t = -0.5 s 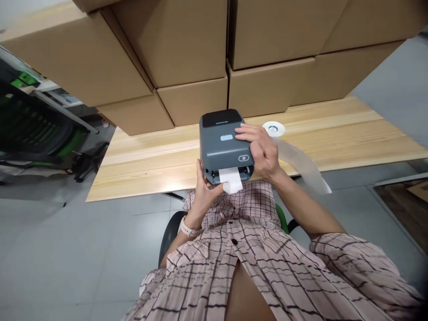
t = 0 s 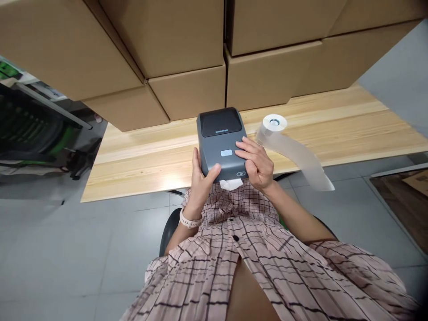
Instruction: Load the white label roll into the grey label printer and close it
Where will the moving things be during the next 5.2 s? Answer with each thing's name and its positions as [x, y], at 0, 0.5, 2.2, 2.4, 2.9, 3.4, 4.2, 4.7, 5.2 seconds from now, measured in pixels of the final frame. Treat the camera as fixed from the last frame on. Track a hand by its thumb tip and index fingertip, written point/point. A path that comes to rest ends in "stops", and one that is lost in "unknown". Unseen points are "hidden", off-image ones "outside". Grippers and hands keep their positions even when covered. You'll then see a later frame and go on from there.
grey label printer lid: [223, 143] [223, 145] [219, 81] [211, 68] stops
small white paper roll: [222, 148] [222, 148] [222, 148] [222, 148] [220, 146] [223, 147] [246, 118] [246, 123] [246, 123]
large white label roll: [274, 127] [274, 127] [274, 127] [274, 127] [274, 127] [274, 127] [274, 127] [274, 127] [266, 119]
left hand: [217, 163]/[194, 146] [213, 186]/[213, 184] [208, 138]/[201, 127] [213, 142]/[202, 126] unknown
right hand: [247, 161]/[234, 153] [242, 165]/[228, 154] [254, 81]/[256, 30] [228, 39]/[234, 7] [218, 141]/[216, 144] [223, 152]/[209, 151] [245, 128]/[240, 119] [287, 140]/[272, 121] [260, 135]/[248, 118]

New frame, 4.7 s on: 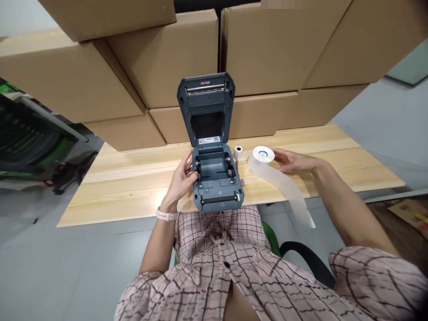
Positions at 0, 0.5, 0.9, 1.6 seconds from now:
large white label roll: [263, 159] [255, 154] [212, 167] [213, 166]
right hand: [276, 171]/[262, 152] [249, 168]/[239, 150] [217, 179]/[210, 162] [220, 213]/[208, 194]

